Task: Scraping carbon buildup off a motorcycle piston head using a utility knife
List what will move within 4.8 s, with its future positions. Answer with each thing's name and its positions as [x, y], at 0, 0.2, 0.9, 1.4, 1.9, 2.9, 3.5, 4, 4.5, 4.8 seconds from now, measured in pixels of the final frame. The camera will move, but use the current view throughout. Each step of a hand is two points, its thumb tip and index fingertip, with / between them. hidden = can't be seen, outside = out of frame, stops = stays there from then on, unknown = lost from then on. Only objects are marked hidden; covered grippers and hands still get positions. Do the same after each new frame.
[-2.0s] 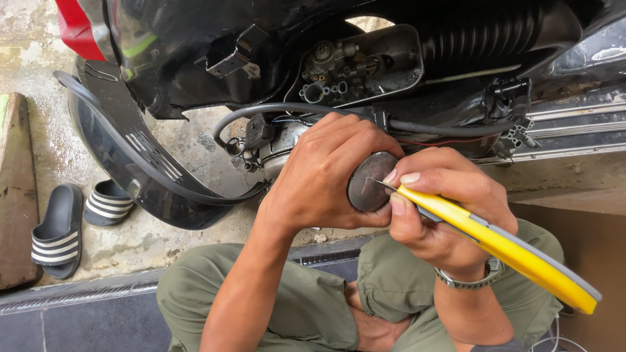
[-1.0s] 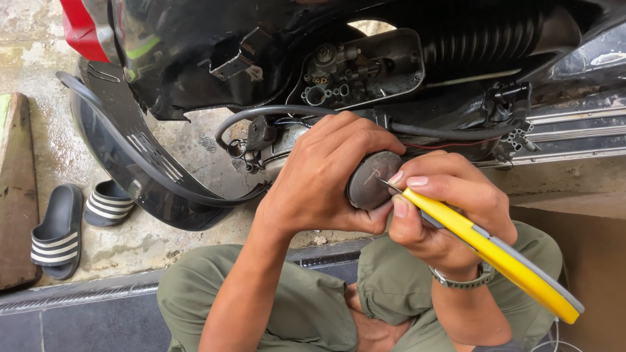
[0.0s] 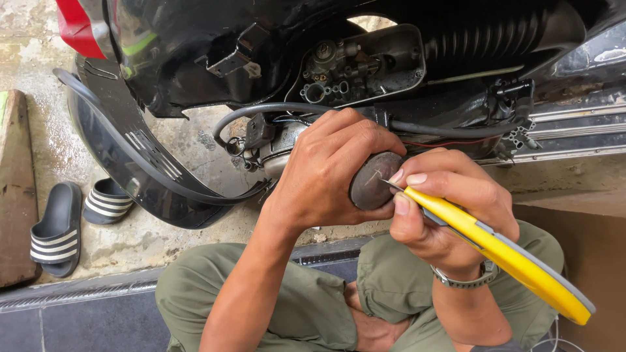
dark round motorcycle piston: [377, 181] [376, 180] [377, 181] [377, 182] [379, 182] [386, 171] [388, 171] stops
yellow and grey utility knife: [494, 244] [492, 244] [492, 245] [494, 244] [500, 238] [491, 257] [493, 256] [497, 255] stops
left hand: [404, 189]/[395, 154] [403, 190]/[397, 153] [405, 191]/[396, 155] [407, 191]/[396, 156] [408, 188]/[396, 152] [407, 157]/[376, 138] [408, 160]/[375, 140] stops

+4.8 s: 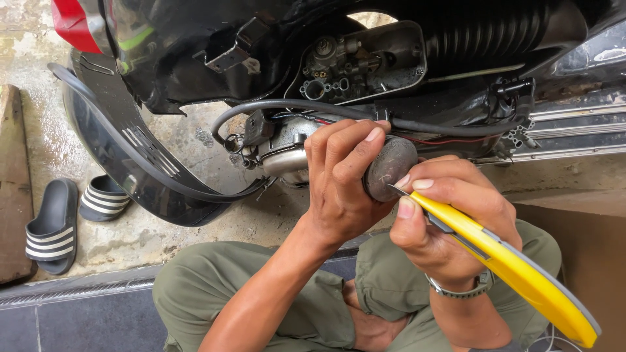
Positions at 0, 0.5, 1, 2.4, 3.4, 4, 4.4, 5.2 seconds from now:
yellow and grey utility knife: [500, 257] [496, 259] [499, 258] [504, 254] [521, 236] [512, 251] stops
left hand: [412, 159]/[379, 138] [408, 156]/[379, 139] [408, 159]/[379, 141] [412, 162]/[381, 139] [410, 163]/[388, 132] [414, 161]/[402, 129] stops
right hand: [404, 196]/[428, 187] [397, 196]/[423, 190] [397, 192]/[424, 186] [402, 188]/[430, 184] [417, 194]/[449, 178] [409, 188]/[440, 182] [417, 186]/[446, 179] [408, 187]/[439, 180]

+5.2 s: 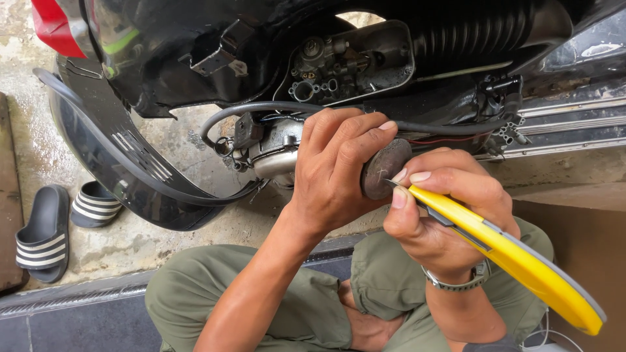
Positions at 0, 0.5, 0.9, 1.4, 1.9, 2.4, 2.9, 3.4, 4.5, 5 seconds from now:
yellow and grey utility knife: [502, 248] [511, 238] [503, 244] [505, 243] stops
left hand: [404, 159]/[390, 130] [407, 168]/[393, 130] [416, 173]/[395, 129] stops
right hand: [398, 186]/[427, 179] [409, 185]/[441, 174] [400, 186]/[427, 181] [405, 183]/[434, 175] [402, 183]/[429, 174] [405, 181]/[436, 173] [403, 180]/[430, 172] [401, 182]/[429, 174] [402, 181]/[430, 173] [406, 180]/[438, 171]

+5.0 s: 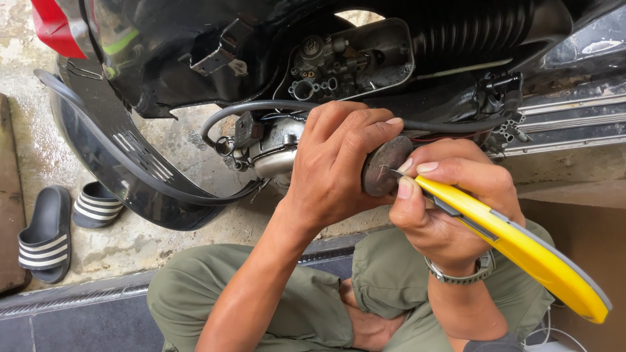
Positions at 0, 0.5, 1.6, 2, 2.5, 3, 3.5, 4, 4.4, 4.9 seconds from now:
dark round motorcycle piston: [387, 166] [388, 167] [384, 166] [375, 161] [387, 157] [391, 158] [386, 171] [381, 171] [378, 180] [378, 183]
yellow and grey utility knife: [508, 237] [509, 238] [513, 224] [522, 211] [510, 233] [513, 227] [518, 236] [518, 222] [509, 237] [505, 232]
left hand: [413, 168]/[395, 125] [414, 170]/[395, 127] [415, 171]/[391, 127] [392, 176]/[374, 121] [402, 154]/[384, 122] [401, 156]/[388, 122] [404, 180]/[407, 127] [383, 191]/[404, 134] [405, 182]/[399, 147] [401, 180]/[397, 149]
right hand: [407, 177]/[439, 168] [408, 176]/[441, 167] [410, 178]/[442, 163] [421, 182]/[454, 162] [404, 178]/[436, 170] [408, 176]/[442, 163] [408, 186]/[439, 176] [412, 172]/[444, 161] [402, 186]/[435, 176] [399, 182]/[429, 172]

